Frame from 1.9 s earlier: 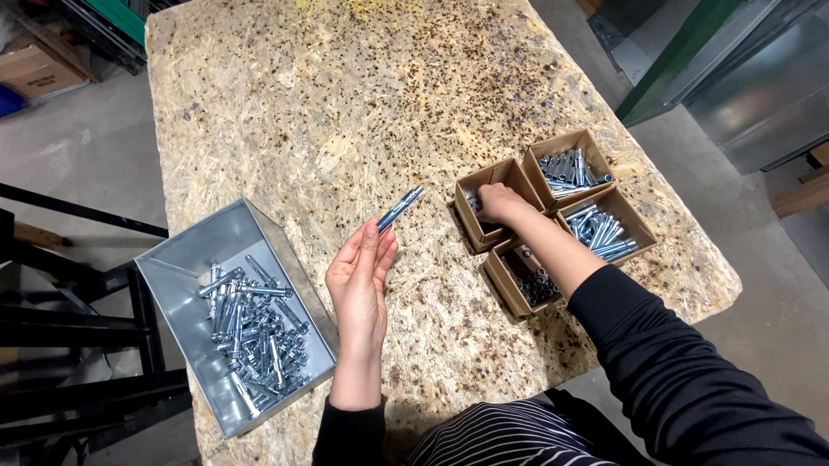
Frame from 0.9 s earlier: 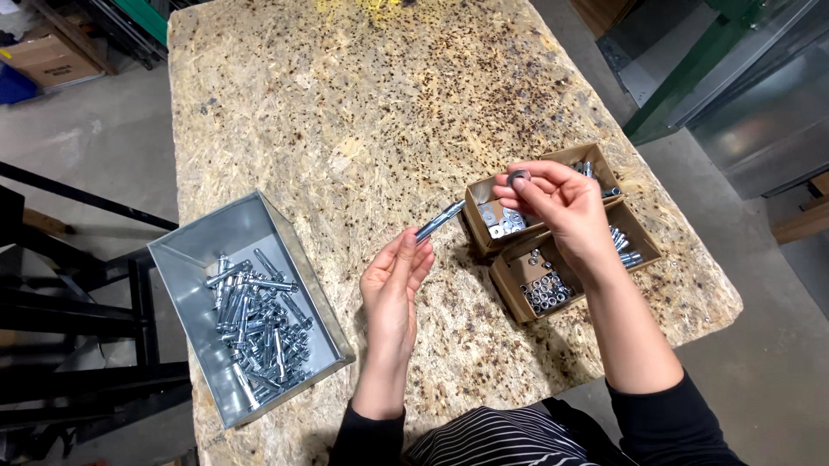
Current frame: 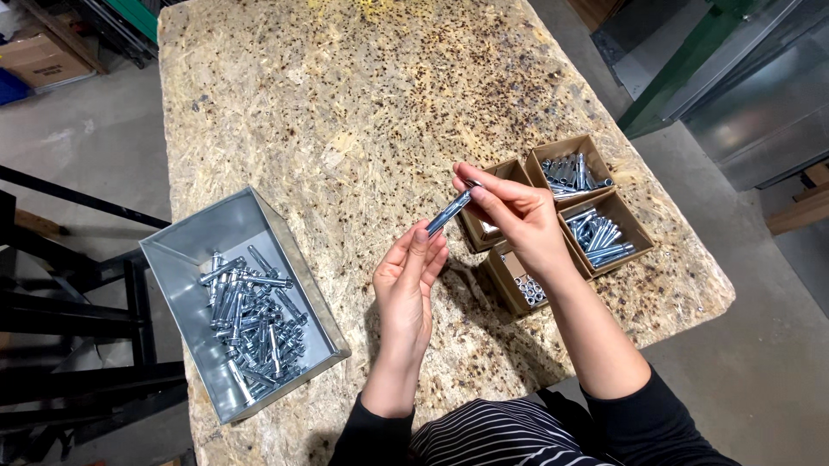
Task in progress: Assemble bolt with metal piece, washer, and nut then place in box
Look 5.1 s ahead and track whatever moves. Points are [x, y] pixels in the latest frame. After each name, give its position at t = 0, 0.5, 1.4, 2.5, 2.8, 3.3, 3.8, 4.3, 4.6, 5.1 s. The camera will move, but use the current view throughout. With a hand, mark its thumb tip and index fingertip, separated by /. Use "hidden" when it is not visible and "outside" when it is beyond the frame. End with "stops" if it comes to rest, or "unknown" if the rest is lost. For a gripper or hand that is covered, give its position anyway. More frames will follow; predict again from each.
steel bolt with sleeve: [449, 211] [455, 212] [448, 210] [456, 217] [459, 216] [455, 214] [456, 216] [446, 218] [450, 223] [450, 229]
flat steel washer: [471, 185] [473, 192] [463, 192] [477, 203] [484, 204] [485, 202] [490, 204] [480, 209] [485, 217] [484, 223]
steel hex nut: hidden hidden hidden [524, 187] [492, 199] [491, 199] [495, 202] [487, 207] [492, 216] [489, 221]
left hand: [421, 234]/[426, 223] [423, 237]/[434, 224] [415, 236]/[430, 224] [421, 239]/[429, 227] [423, 240]/[425, 225] [428, 231]/[424, 214] [432, 230]/[427, 211] [420, 230]/[415, 210] [421, 234]/[417, 213] [422, 239]/[418, 218]
right hand: [474, 189]/[466, 164] [477, 195]/[475, 153] [528, 290]/[527, 270] [519, 206]/[520, 179] [492, 206]/[488, 183] [497, 201]/[489, 187] [496, 200]/[486, 204] [496, 211]/[483, 189] [500, 204]/[488, 232] [499, 214]/[489, 243]

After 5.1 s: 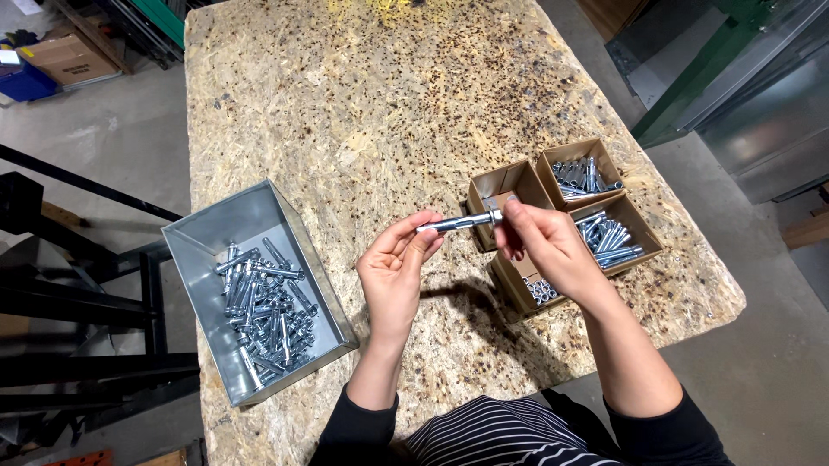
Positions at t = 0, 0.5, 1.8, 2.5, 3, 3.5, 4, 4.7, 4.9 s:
steel bolt with sleeve: [459, 223] [459, 225] [458, 227] [459, 238] [396, 224] hidden hidden hidden hidden
flat steel washer: [492, 217] [493, 221] [493, 223] [491, 231] [419, 217] hidden hidden hidden hidden
steel hex nut: [497, 216] [498, 220] [497, 222] [495, 230] [425, 216] hidden hidden hidden hidden
left hand: [432, 232]/[428, 212] [433, 233]/[429, 213] [434, 236]/[430, 216] [437, 248]/[435, 229] [371, 242]/[364, 223] [226, 291]/[214, 292] [280, 278]/[265, 287] [313, 287]/[300, 293] [321, 301]/[309, 302]
right hand: [507, 210]/[496, 237] [505, 212]/[495, 230] [499, 223]/[491, 224] [501, 219]/[496, 254] [505, 214]/[493, 243] [492, 227]/[494, 240] [491, 231]/[493, 240] [424, 239]/[430, 248] [403, 245]/[409, 254]

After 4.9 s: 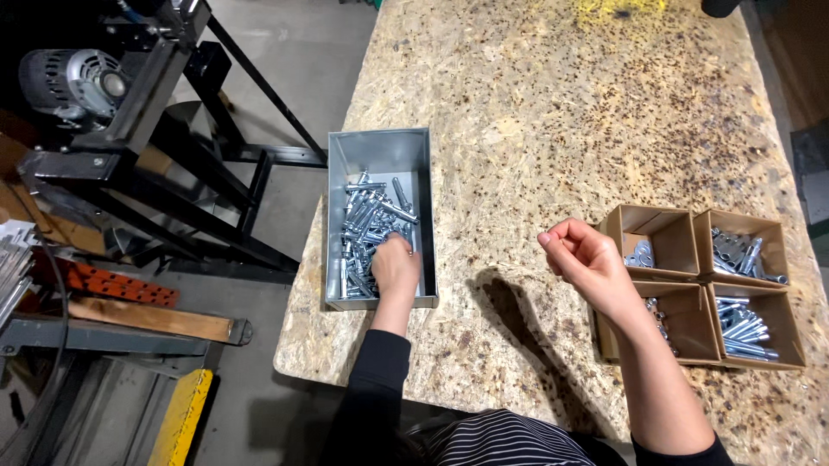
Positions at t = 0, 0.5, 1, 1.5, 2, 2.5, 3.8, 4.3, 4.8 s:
threaded steel bolt: hidden hidden hidden hidden hidden hidden [790, 302] [678, 254] [656, 224]
left hand: [415, 255]/[406, 251] [429, 249]/[419, 245] [545, 233]/[546, 216] [658, 290]/[667, 274] [655, 281]/[664, 264] [649, 276]/[657, 262] [655, 276]/[660, 263] [695, 281]/[701, 265] [633, 243]/[645, 232]
right hand: [544, 237]/[545, 247] [574, 243]/[574, 255] [662, 282]/[659, 294] [750, 321]/[742, 332] [791, 320]/[793, 320] [725, 327]/[725, 311] [784, 315]/[795, 307] [688, 296]/[695, 284] [677, 294]/[676, 286]

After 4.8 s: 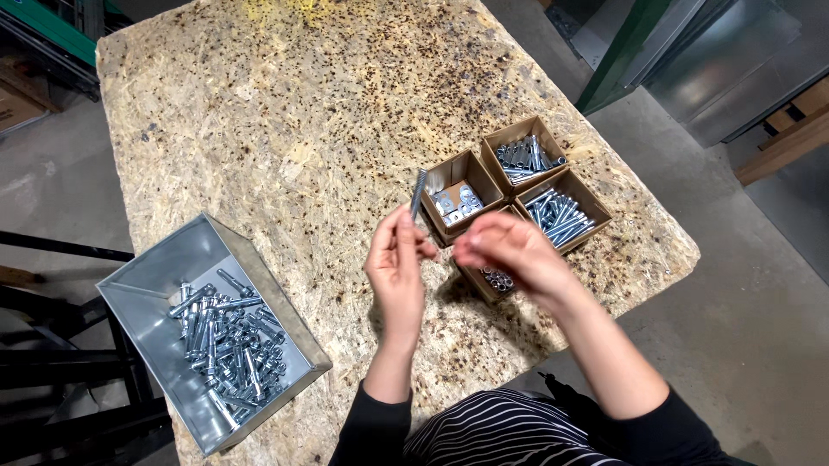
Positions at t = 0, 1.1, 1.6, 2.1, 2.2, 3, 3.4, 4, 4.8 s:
threaded steel bolt: [417, 197] [422, 211] [438, 209] [451, 222] [452, 223] [465, 232] [457, 235] [419, 235] [387, 240]
steel sleeve tube: hidden [517, 156] [512, 161] [486, 212] [484, 212] [482, 222] [464, 231] [419, 235] [387, 240]
left hand: [409, 225]/[416, 207] [392, 231]/[409, 215] [415, 233]/[423, 216] [428, 243]/[434, 227] [430, 243]/[435, 227] [440, 250]/[443, 230] [430, 253]/[436, 229] [392, 255]/[403, 239] [362, 262]/[374, 246]
right hand: [472, 240]/[470, 232] [514, 165]/[517, 160] [509, 182]/[493, 165] [468, 226]/[469, 212] [465, 225]/[466, 210] [457, 235]/[459, 220] [435, 255]/[436, 236] [484, 205]/[481, 187] [450, 209]/[447, 204]

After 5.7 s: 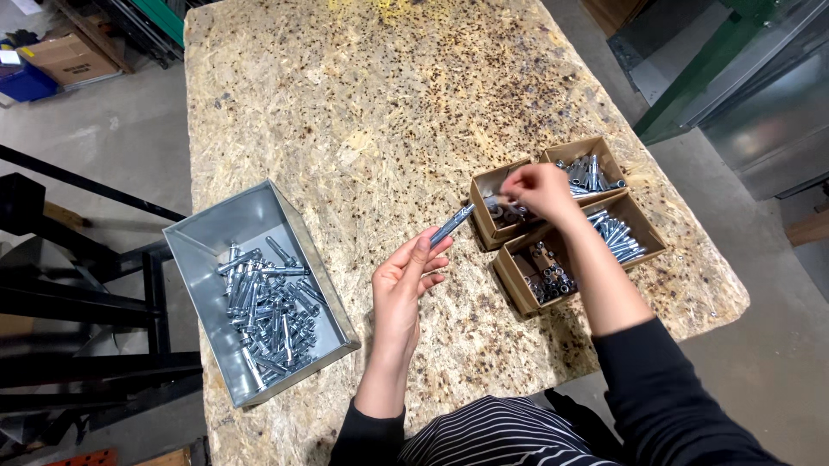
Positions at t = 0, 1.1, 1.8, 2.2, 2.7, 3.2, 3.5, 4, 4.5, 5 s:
flat steel washer: [504, 199] [480, 208] [476, 206] [471, 206] [476, 207] [479, 207] [480, 206] [481, 207] stops
steel hex nut: hidden hidden hidden hidden hidden [513, 192] [492, 198] [488, 201] stops
left hand: [424, 241]/[435, 229] [438, 240]/[450, 227] [434, 239]/[448, 226] [432, 239]/[444, 225] [434, 241]/[446, 226] [437, 241]/[449, 227] stops
right hand: [504, 200]/[504, 197] [534, 222]/[542, 198] [537, 296]/[533, 282] [529, 290]/[529, 285] [549, 265]/[536, 267] [515, 205]/[509, 178] [497, 198]/[487, 180] [488, 208]/[490, 188] [495, 198]/[490, 203] [501, 210]/[491, 203]

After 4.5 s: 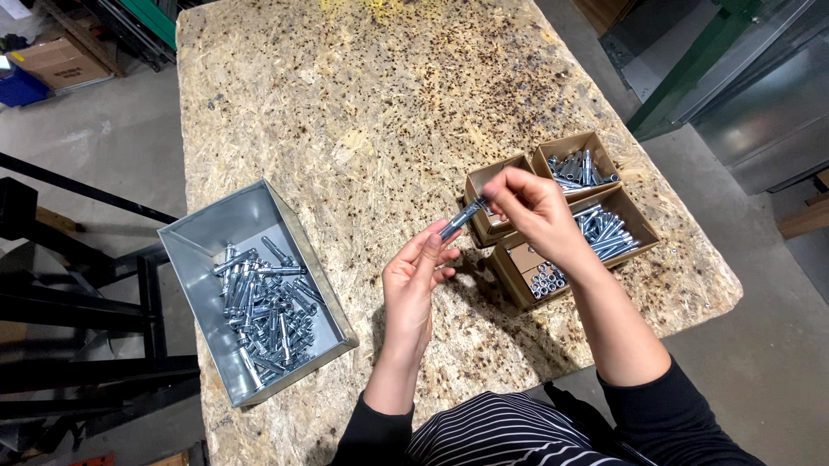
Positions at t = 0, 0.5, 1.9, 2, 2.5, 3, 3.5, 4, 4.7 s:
threaded steel bolt: [461, 219] [461, 219] [452, 233] [453, 232] [454, 232] [452, 231] [450, 233] [450, 233] [439, 236]
steel sleeve tube: [461, 219] [461, 219] [455, 231] [456, 232] [456, 231] [455, 231] [453, 233] [452, 232] [441, 234]
flat steel washer: [479, 203] [481, 204] [484, 221] [485, 221] [484, 221] [484, 222] [482, 224] [481, 225] [469, 227]
steel hex nut: [484, 199] [486, 202] [489, 219] [490, 220] [489, 218] [489, 220] [487, 223] [485, 222] [475, 225]
left hand: [436, 239]/[443, 225] [436, 239]/[438, 222] [438, 243]/[428, 224] [439, 244]/[429, 225] [441, 244]/[430, 224] [439, 244]/[426, 224] [436, 246]/[425, 226] [436, 245]/[426, 227] [425, 247]/[416, 236]
right hand: [489, 193]/[484, 198] [494, 205]/[485, 198] [492, 212]/[488, 232] [495, 211]/[492, 231] [494, 221]/[487, 212] [497, 219]/[485, 206] [492, 218]/[479, 216] [489, 227]/[483, 213] [475, 225]/[469, 213]

